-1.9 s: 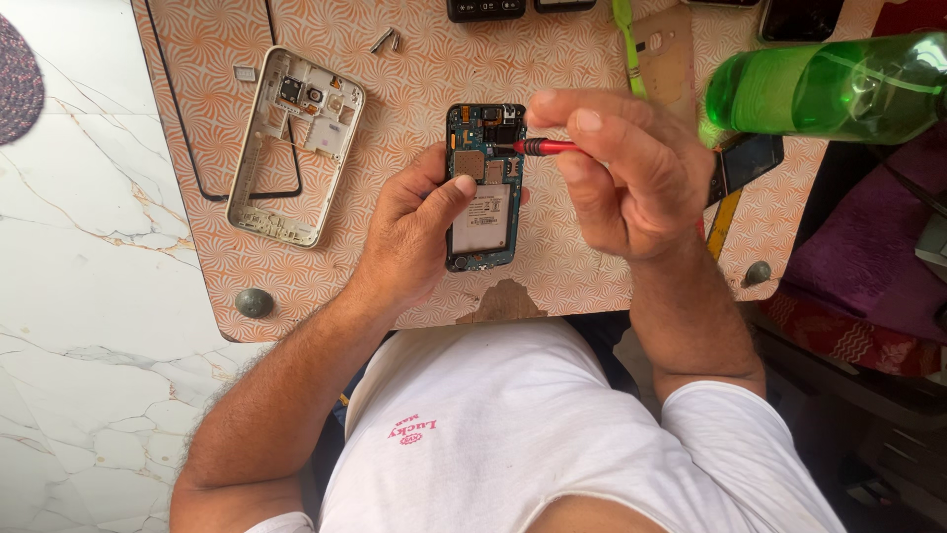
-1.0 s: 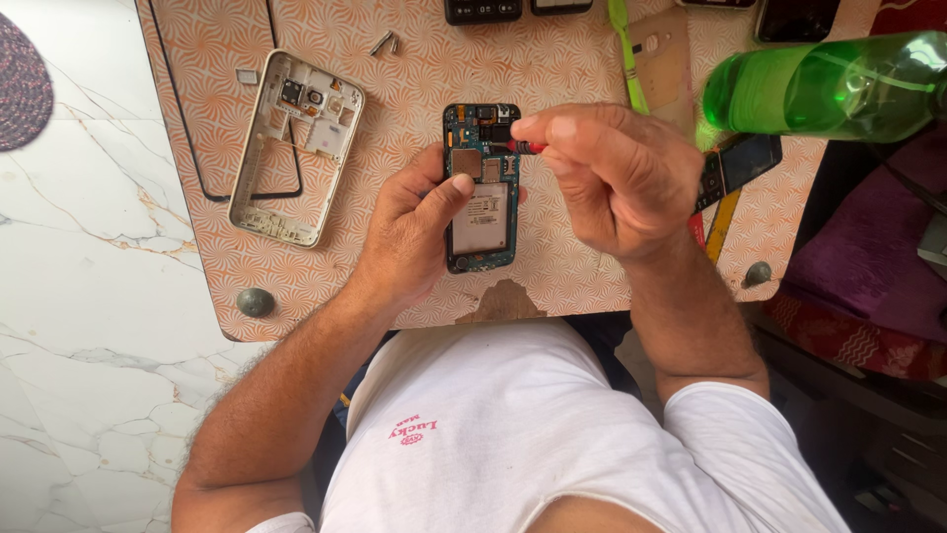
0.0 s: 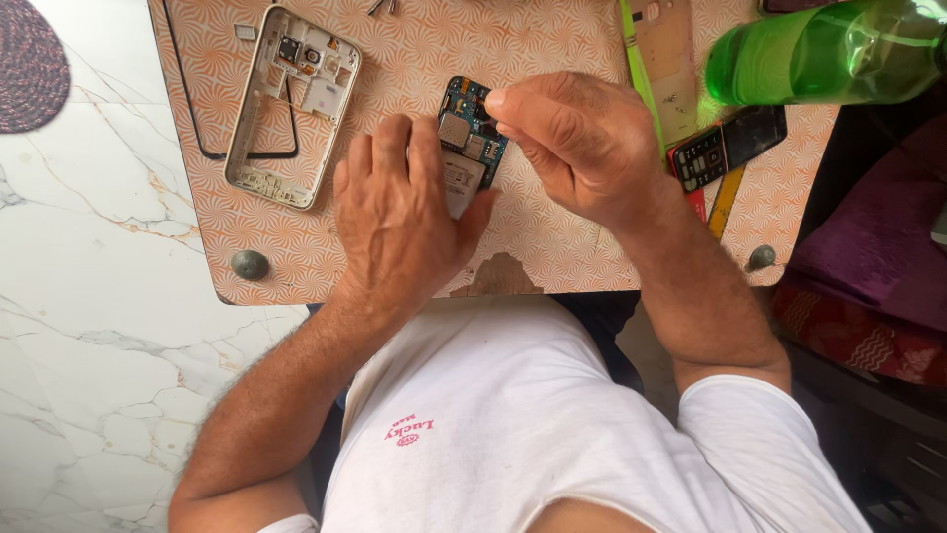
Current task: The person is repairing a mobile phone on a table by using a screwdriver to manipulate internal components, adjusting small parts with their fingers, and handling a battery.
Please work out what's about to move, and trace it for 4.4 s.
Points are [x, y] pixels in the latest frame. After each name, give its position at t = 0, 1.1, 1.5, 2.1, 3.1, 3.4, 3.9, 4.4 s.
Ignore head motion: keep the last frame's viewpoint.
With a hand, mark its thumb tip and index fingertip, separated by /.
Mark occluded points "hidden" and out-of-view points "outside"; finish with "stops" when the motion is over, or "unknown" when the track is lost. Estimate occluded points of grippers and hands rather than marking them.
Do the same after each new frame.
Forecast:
small red screwdriver: hidden [476, 121] [484, 121] [496, 122] hidden hidden hidden hidden
left hand: [487, 194]/[427, 115] [486, 204]/[444, 131] [484, 207]/[447, 132] [485, 206]/[448, 131] [487, 203]/[451, 121] stops
right hand: [497, 119]/[502, 99] [486, 125]/[491, 100] [486, 137]/[493, 121] [491, 138]/[501, 102] [496, 127]/[503, 106] [500, 127]/[501, 115] stops

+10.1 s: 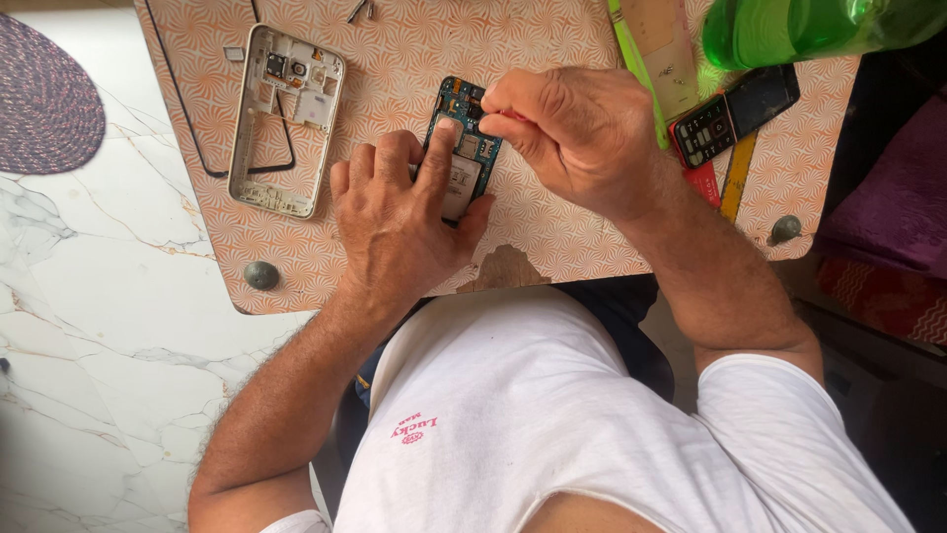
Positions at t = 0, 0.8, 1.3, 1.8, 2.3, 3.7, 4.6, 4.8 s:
opened smartphone with exposed circuit board: [462, 151] [468, 161] [464, 159] [474, 161] [466, 173] [472, 151] [506, 178] [526, 161]
small red screwdriver: [507, 114] [594, 187] [571, 170] hidden hidden hidden hidden [629, 191]
left hand: [483, 198]/[448, 122] [484, 211]/[419, 117] [475, 212]/[409, 146] [478, 208]/[430, 131] [433, 244]/[415, 170] [474, 201]/[400, 96] [514, 183]/[513, 130] [518, 171]/[521, 125]
right hand: [477, 127]/[497, 94] [587, 180]/[612, 207] [557, 197]/[566, 183] [485, 183]/[498, 100] [506, 169]/[512, 108] [527, 188]/[534, 130] [555, 187]/[563, 92] [580, 176]/[564, 101]

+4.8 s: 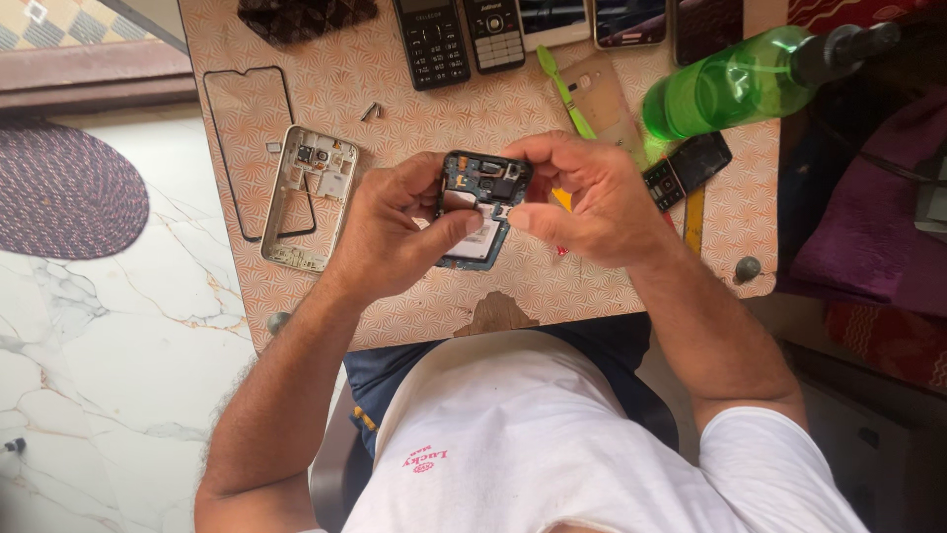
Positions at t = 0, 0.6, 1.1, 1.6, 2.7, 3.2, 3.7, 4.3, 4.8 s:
opened smartphone with exposed circuit board: [479, 210] [474, 198] [470, 201] [472, 198] [466, 208] [464, 209] [488, 197] [498, 199] [503, 162]
left hand: [475, 219]/[476, 184] [478, 217]/[465, 152] [458, 174]/[461, 158] [461, 178]/[462, 153] [466, 179]/[461, 163] [467, 177]/[464, 163] [470, 201]/[473, 163] [447, 169]/[468, 155] [468, 193]/[477, 164]
right hand: [521, 219]/[504, 163] [505, 185]/[496, 160] [496, 181]/[486, 157] [488, 165]/[488, 155] [501, 173]/[485, 158] [490, 173]/[479, 153] [518, 143]/[507, 130] [506, 167]/[498, 145] [524, 128]/[523, 115]

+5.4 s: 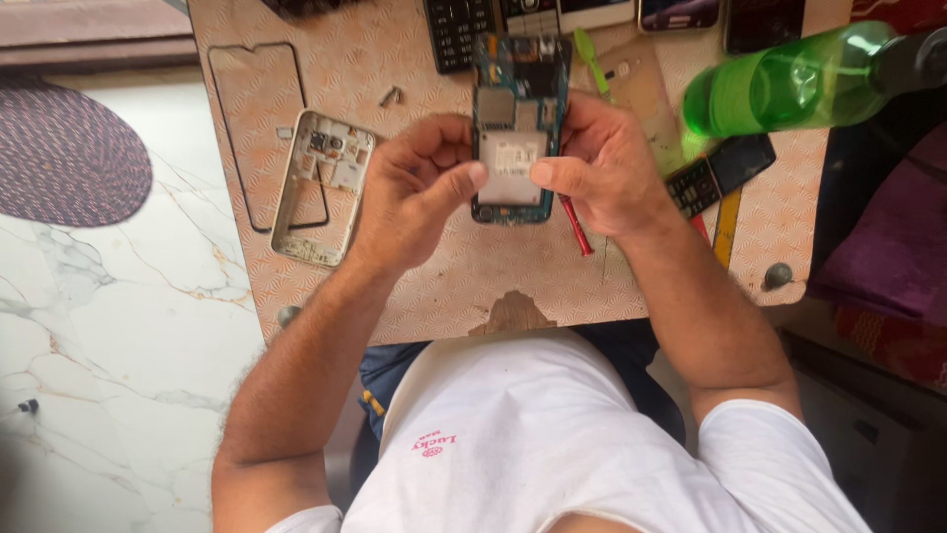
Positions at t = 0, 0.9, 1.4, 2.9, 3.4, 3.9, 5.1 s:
opened smartphone with exposed circuit board: [516, 130] [485, 111] [510, 249] [489, 207] [488, 205] [485, 206] [477, 210]
left hand: [482, 170]/[486, 138] [481, 167]/[468, 122] [488, 226]/[482, 158] [483, 178]/[480, 153] [480, 180]/[483, 155] [479, 180]/[481, 155] [480, 177]/[471, 158]
right hand: [543, 173]/[517, 122] [536, 167]/[522, 127] [552, 232]/[531, 225] [520, 189]/[505, 147] [518, 178]/[507, 160] [522, 177]/[506, 157] [508, 172]/[497, 162]

